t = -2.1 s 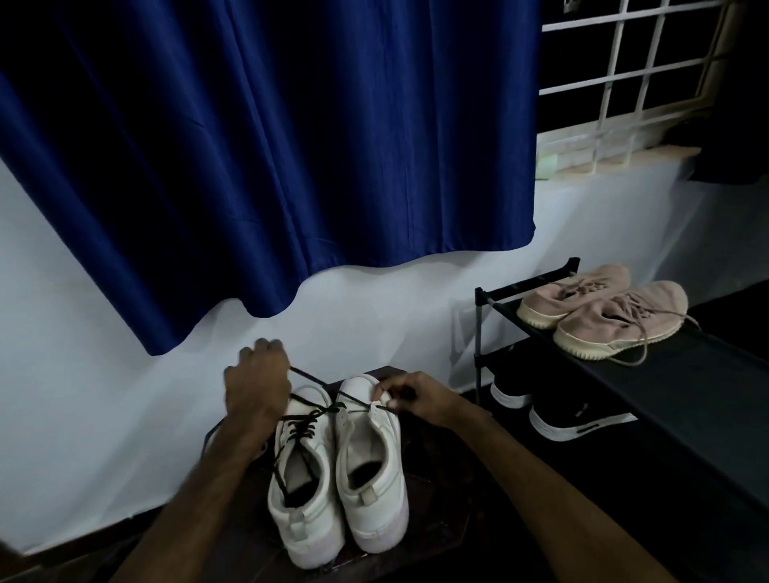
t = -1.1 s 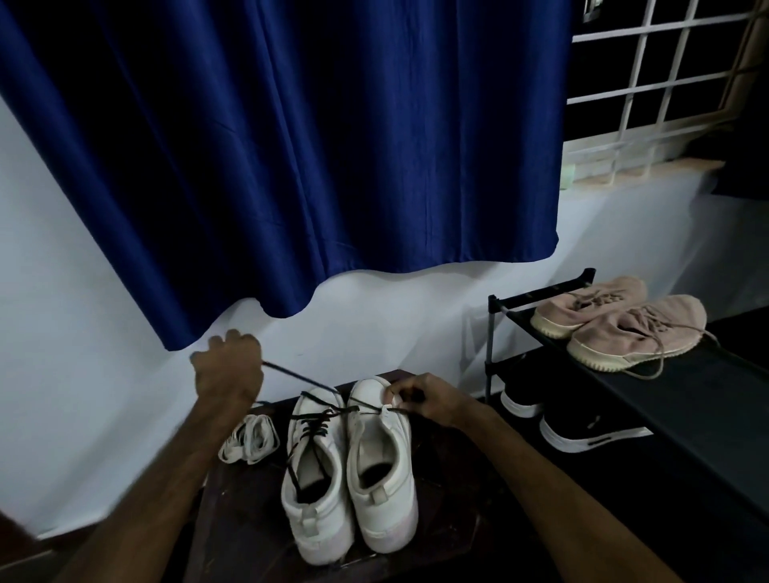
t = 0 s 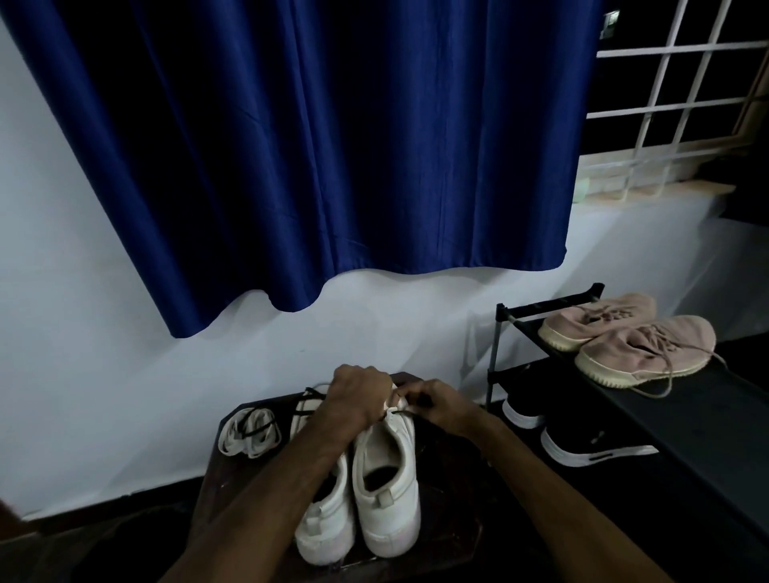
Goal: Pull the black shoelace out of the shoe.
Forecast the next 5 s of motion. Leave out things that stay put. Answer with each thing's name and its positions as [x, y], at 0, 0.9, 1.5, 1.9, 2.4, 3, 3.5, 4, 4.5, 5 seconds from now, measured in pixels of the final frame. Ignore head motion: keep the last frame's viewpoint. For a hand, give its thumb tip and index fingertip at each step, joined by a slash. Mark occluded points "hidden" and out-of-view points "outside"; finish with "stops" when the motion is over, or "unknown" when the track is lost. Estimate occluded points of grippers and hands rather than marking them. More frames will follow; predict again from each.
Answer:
black shoelace: [310, 391] [298, 365] [372, 366] [362, 384] [356, 392] [358, 397] [398, 392] [366, 410] [359, 413] [389, 403]
left hand: [398, 391]/[380, 385] [288, 360]/[289, 357] [379, 418]/[359, 403] [394, 436]/[389, 402] [367, 416]/[366, 429] [310, 401]/[320, 386] [380, 430]/[344, 406] [379, 429]/[344, 411] [377, 424]/[338, 410] [388, 428]/[380, 414]
right hand: [402, 409]/[392, 404] [362, 412]/[355, 406] [403, 367]/[400, 367] [398, 407]/[391, 397] [383, 402]/[384, 400] [374, 420]/[371, 408] [427, 381]/[425, 383] [387, 408]/[382, 407] [380, 415]/[373, 412] [400, 396]/[398, 397]

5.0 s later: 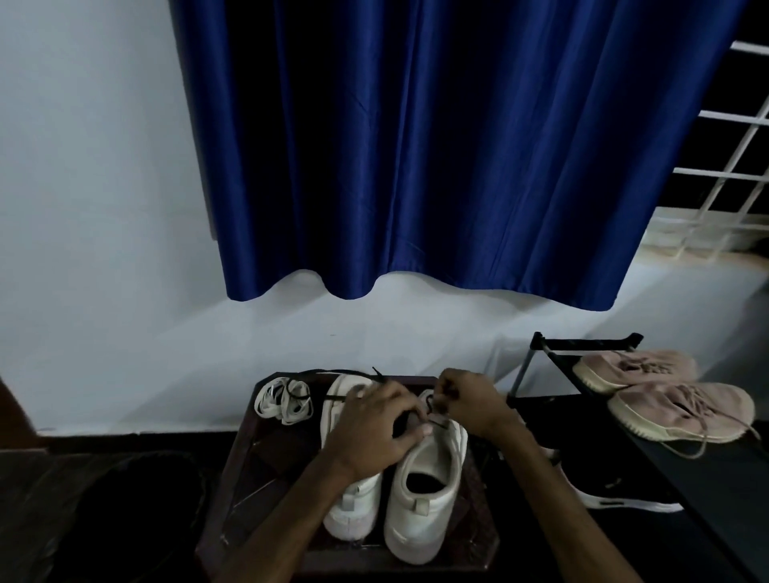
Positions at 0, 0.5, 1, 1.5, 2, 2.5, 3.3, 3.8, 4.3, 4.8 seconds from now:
black shoelace: [427, 404] [436, 405] [404, 412] [418, 410] [436, 401] [413, 407] [429, 393] [460, 360] [426, 330] [466, 328]
left hand: [433, 427]/[422, 412] [442, 442]/[430, 422] [437, 438]/[391, 384] [438, 445]/[410, 396] [438, 447]/[414, 403] [437, 445]/[412, 401] [351, 389]/[353, 382] [415, 355]/[400, 325] [430, 279]/[442, 300] [461, 319]/[497, 361]
right hand: [438, 399]/[438, 400] [467, 400]/[469, 400] [420, 411]/[419, 409] [424, 417]/[424, 409] [457, 394]/[454, 396] [423, 413]/[423, 408] [430, 400]/[448, 400] [451, 312]/[437, 326] [441, 287]/[440, 267] [497, 218]/[482, 240]

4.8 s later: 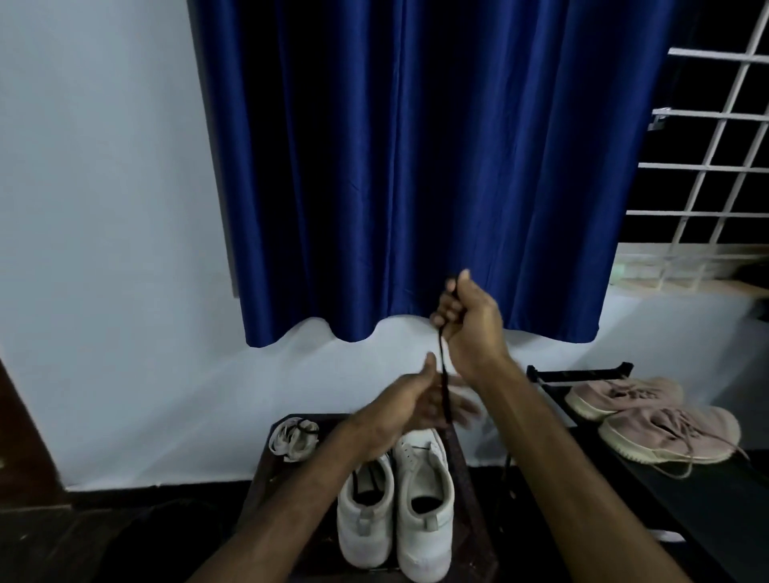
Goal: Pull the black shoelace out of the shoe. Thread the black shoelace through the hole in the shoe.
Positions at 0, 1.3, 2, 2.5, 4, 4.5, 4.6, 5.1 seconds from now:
black shoelace: [443, 361] [361, 350] [414, 339] [360, 394] [267, 518] hidden hidden hidden
left hand: [439, 354]/[473, 387] [388, 293]/[400, 299] [399, 427]/[409, 442] [349, 349]/[360, 368] [265, 486]/[277, 498] [273, 479]/[286, 474] [268, 481]/[285, 475] [318, 453]/[316, 435]
right hand: [461, 271]/[449, 289] [369, 329]/[351, 346] [440, 292]/[434, 305] [384, 359]/[369, 388] [281, 548]/[280, 511] [263, 556]/[278, 499] [267, 554]/[280, 502] [383, 467]/[401, 440]

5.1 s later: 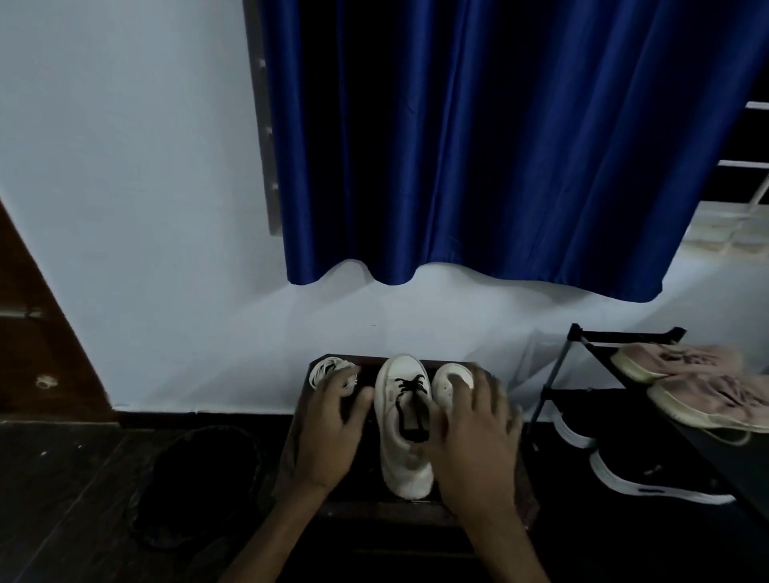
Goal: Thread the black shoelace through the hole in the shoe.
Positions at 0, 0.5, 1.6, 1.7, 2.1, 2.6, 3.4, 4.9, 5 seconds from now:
white sneaker: [457, 403] [469, 424] [475, 431] stops
white sneaker: [404, 427] [410, 447] [422, 442] [422, 442] [427, 443] [407, 439] [410, 437] stops
black shoelace: [410, 387] [410, 387] [422, 399] [420, 401] [425, 402] [408, 402] [419, 402] stops
left hand: [370, 388]/[365, 372] [401, 444]/[396, 410] [335, 306]/[347, 323] [351, 317]/[364, 339] [435, 432]/[415, 401] [391, 421]/[400, 397] [406, 418]/[408, 410] [402, 396]/[405, 394] [341, 342]/[343, 344]
right hand: [435, 406]/[452, 383] [459, 419]/[458, 393] [523, 291]/[518, 306] [519, 301]/[503, 315] [448, 390]/[426, 381] [424, 427]/[412, 403] [427, 436]/[436, 443] [429, 438]/[435, 448] [433, 427]/[438, 447]

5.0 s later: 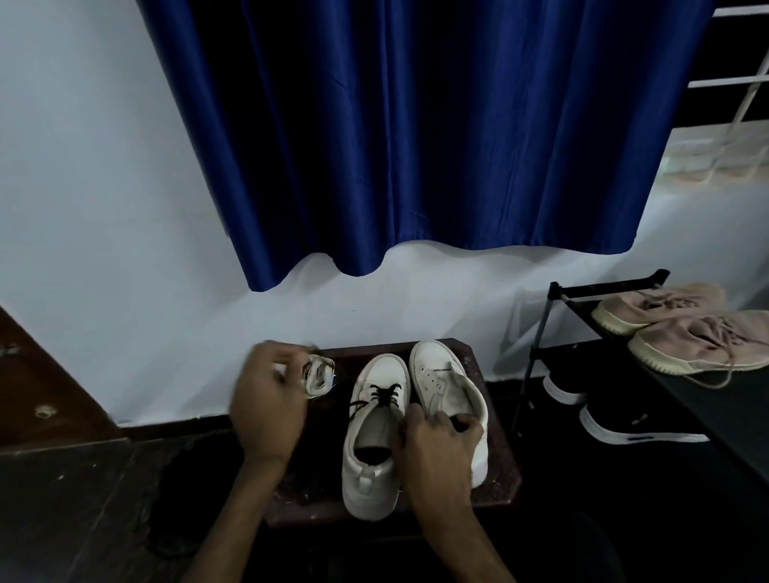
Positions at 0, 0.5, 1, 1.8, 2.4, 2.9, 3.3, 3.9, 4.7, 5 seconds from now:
white sneaker: [375, 438] [381, 438] [379, 437] [369, 436] [370, 435] [372, 434] [373, 434] [374, 433] [397, 438] [399, 436]
black shoelace: [382, 396] [370, 400] [381, 393] [369, 395] [371, 396] [372, 396] [379, 391] [387, 391] [408, 382] [391, 394]
left hand: [294, 351]/[295, 354] [340, 420]/[321, 390] [387, 425]/[383, 393] [380, 424]/[358, 390] [380, 423]/[352, 390] [380, 424]/[352, 389] [377, 426]/[355, 400] [372, 424]/[361, 398] [389, 402]/[389, 402] [362, 379]/[362, 373]
right hand: [400, 422]/[410, 439] [416, 431]/[400, 404] [400, 386]/[397, 392] [398, 374]/[401, 381] [385, 402]/[384, 406] [386, 404]/[378, 390] [428, 355]/[426, 354] [418, 367]/[421, 362] [405, 409]/[421, 416] [408, 410]/[423, 417]

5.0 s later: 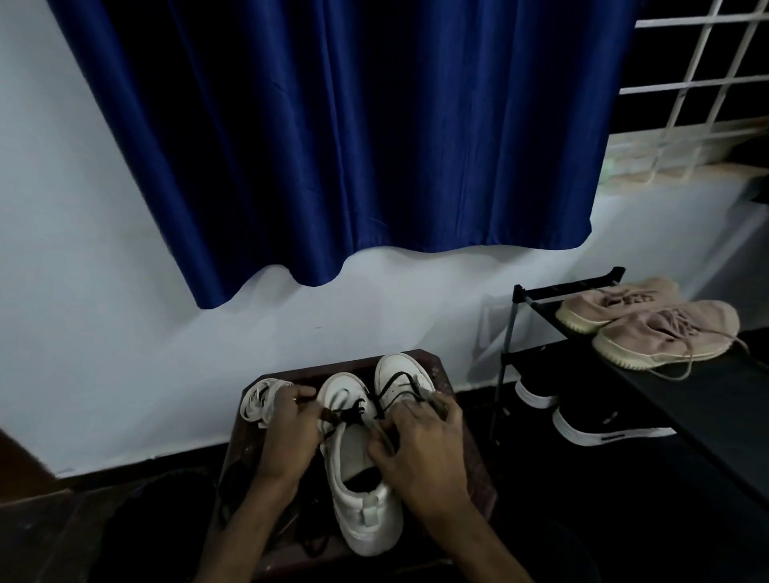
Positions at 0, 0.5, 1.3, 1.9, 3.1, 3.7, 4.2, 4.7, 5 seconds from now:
black shoelace: [352, 415] [363, 411] [335, 415] [361, 409] [327, 425] [341, 416] [334, 425] [340, 414] [341, 416]
left hand: [320, 401]/[320, 395] [350, 420]/[361, 398] [269, 379]/[277, 354] [341, 405]/[348, 393] [334, 446]/[315, 417] [341, 454]/[334, 418] [340, 454]/[320, 420] [342, 456]/[311, 419] [342, 457]/[312, 417]
right hand: [370, 431]/[387, 438] [368, 439]/[381, 436] [390, 470]/[383, 459] [396, 451]/[387, 452] [348, 419]/[340, 420] [348, 382]/[355, 395] [346, 423]/[347, 425] [387, 339]/[387, 356] [346, 412]/[339, 399]

